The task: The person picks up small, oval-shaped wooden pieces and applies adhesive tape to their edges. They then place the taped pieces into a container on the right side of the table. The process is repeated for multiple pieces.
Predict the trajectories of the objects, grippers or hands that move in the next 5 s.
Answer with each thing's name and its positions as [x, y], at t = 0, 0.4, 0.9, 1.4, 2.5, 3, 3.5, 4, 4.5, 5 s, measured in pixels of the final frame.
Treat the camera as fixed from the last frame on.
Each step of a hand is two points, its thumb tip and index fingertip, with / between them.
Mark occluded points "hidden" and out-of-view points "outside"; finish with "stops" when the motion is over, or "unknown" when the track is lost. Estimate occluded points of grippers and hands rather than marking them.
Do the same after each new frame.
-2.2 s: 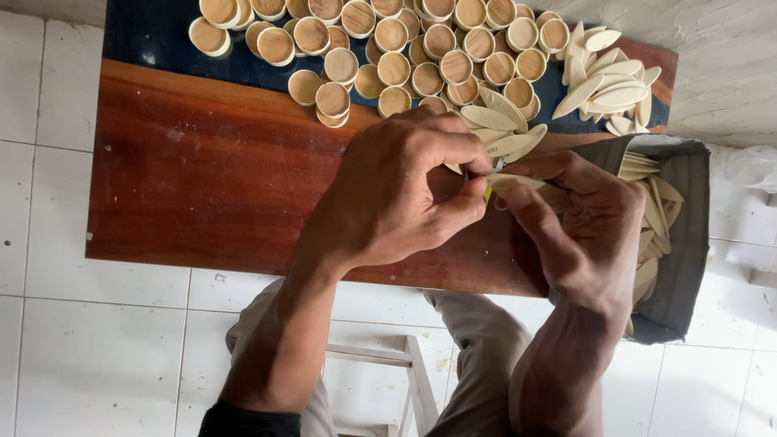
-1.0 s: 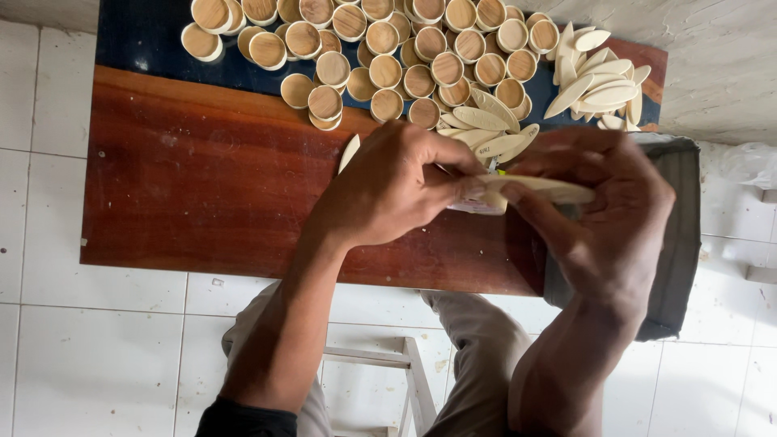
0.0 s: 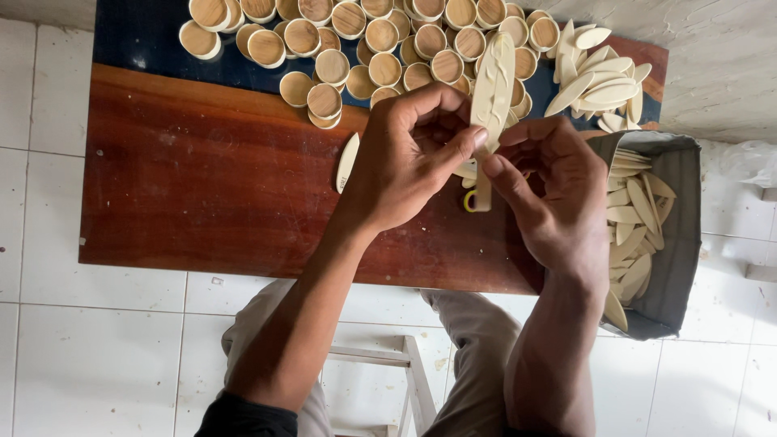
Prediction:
oval wooden surfboard piece: [493, 92] [462, 97] [444, 119] [450, 119] [462, 118] [468, 121] [461, 110] [463, 95] [454, 83] [469, 100]
roll of masking tape: [483, 187] hidden hidden hidden hidden hidden hidden hidden [512, 131] [571, 141]
left hand: [485, 132]/[477, 138] [483, 148]/[483, 134] [481, 150]/[468, 153] [487, 154]/[483, 153] [491, 165]/[488, 172] [490, 160]/[479, 179] [497, 151]/[488, 170] [502, 141]/[482, 165] [502, 133]/[499, 150] [509, 151]/[514, 159]
right hand: [485, 157]/[504, 148] [484, 149]/[492, 149] [480, 152]/[485, 157] [491, 167]/[490, 163] [497, 174]/[505, 186] [493, 162]/[502, 180] [494, 156]/[500, 174] [498, 159]/[504, 163] [525, 153]/[527, 151] [526, 157]/[616, 151]

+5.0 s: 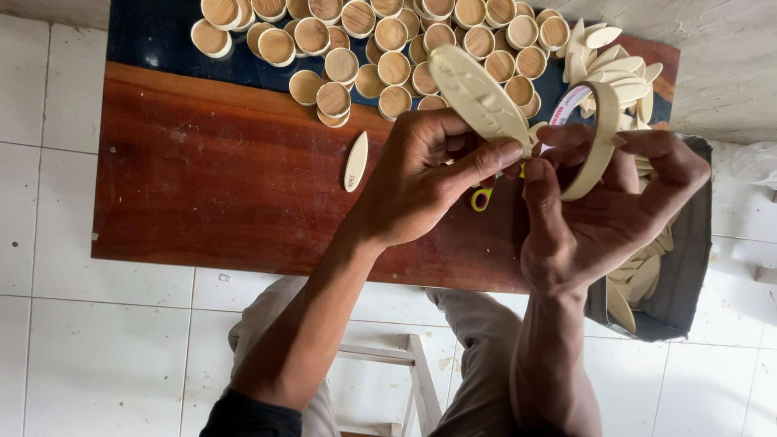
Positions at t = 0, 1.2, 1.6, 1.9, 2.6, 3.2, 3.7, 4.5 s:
oval wooden surfboard piece: [478, 100] [492, 135] [489, 130] [489, 128] [489, 127] [490, 124] [496, 125] [489, 116]
roll of masking tape: [580, 141] [584, 158] [584, 139] [565, 143] [602, 156] [568, 147] [571, 149] [560, 149]
left hand: [518, 151]/[523, 158] [533, 163]/[543, 149] [532, 165]/[544, 162] [530, 169]/[531, 176] [527, 162]/[540, 157] [528, 174]/[535, 176] [530, 176]/[547, 173] [525, 167]/[525, 181]
right hand: [535, 157]/[626, 151] [553, 149]/[618, 178] [579, 147]/[644, 160] [554, 156]/[628, 155] [571, 161]/[653, 183] [541, 160]/[624, 157] [563, 162]/[632, 146] [543, 152]/[607, 146]

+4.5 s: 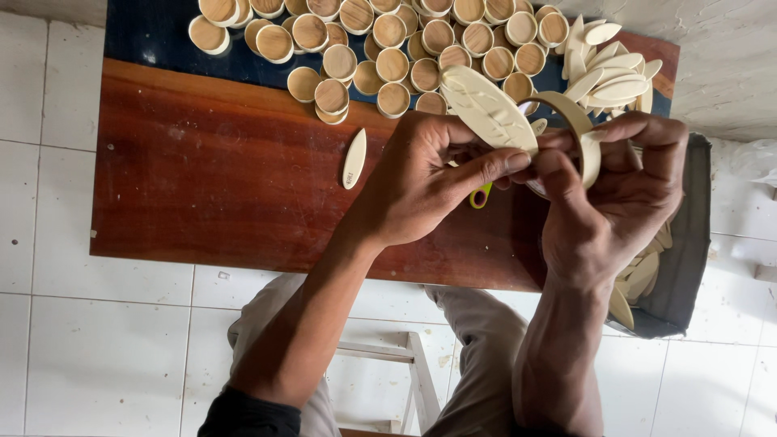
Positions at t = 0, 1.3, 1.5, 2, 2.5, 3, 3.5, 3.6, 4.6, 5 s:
oval wooden surfboard piece: [488, 110] [489, 123] [491, 127] [492, 131] [517, 156] [505, 105] [507, 114] [502, 115] [485, 125] [485, 125]
roll of masking tape: [559, 143] [585, 136] [591, 138] [587, 134] [586, 127] [570, 110] [540, 115] [536, 116] [541, 129] [496, 135]
left hand: [524, 162]/[524, 176] [524, 149]/[510, 185] [526, 149]/[535, 162] [517, 151]/[543, 134] [496, 154]/[514, 110] [480, 142]/[481, 143] [466, 137]/[462, 137] [464, 139]/[458, 142] [374, 175]/[344, 145] [356, 170]/[347, 157]
right hand: [542, 146]/[606, 140] [541, 132]/[613, 157] [538, 133]/[613, 158] [562, 148]/[634, 154] [561, 148]/[627, 167] [564, 118]/[609, 111] [541, 117]/[590, 112] [545, 114]/[585, 111] [524, 121]/[551, 108] [490, 118]/[502, 120]

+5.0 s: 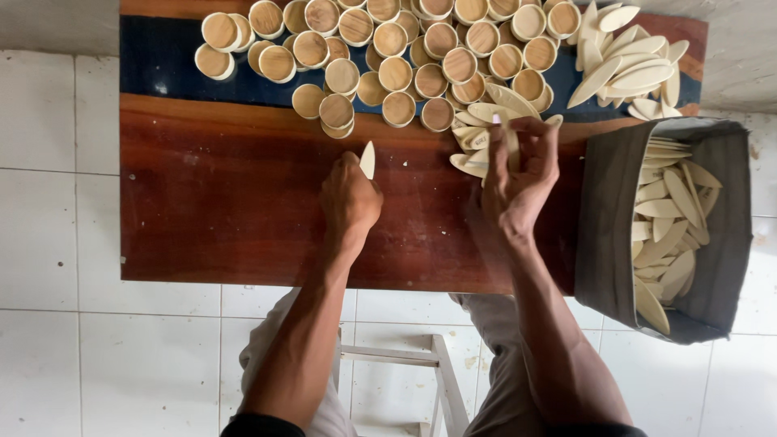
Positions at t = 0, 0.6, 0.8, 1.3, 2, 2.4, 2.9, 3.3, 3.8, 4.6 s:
roll of masking tape: [505, 143] [433, 163] [434, 167] [438, 166] [438, 171] [437, 170] [457, 161] [457, 164] [449, 164] [441, 167]
oval wooden surfboard piece: [367, 165] [393, 144] [398, 147] [403, 152] [394, 146] [400, 140] [417, 162] [410, 147] [407, 144] [420, 154]
left hand: [367, 183]/[357, 170] [399, 156]/[397, 144] [433, 160]/[431, 139] [432, 156]/[432, 156] [431, 135]/[425, 163] [409, 135]/[422, 140] [423, 155]/[425, 140] [410, 142]/[401, 137] [410, 147]/[416, 136] [422, 159]/[439, 139]
right hand: [498, 126]/[511, 127] [448, 153]/[443, 156] [444, 156]/[438, 156] [433, 167]/[427, 150] [435, 162]/[428, 166] [438, 160]/[428, 165] [453, 150]/[448, 156] [436, 160]/[448, 163] [444, 155]/[439, 162] [437, 160]/[430, 162]

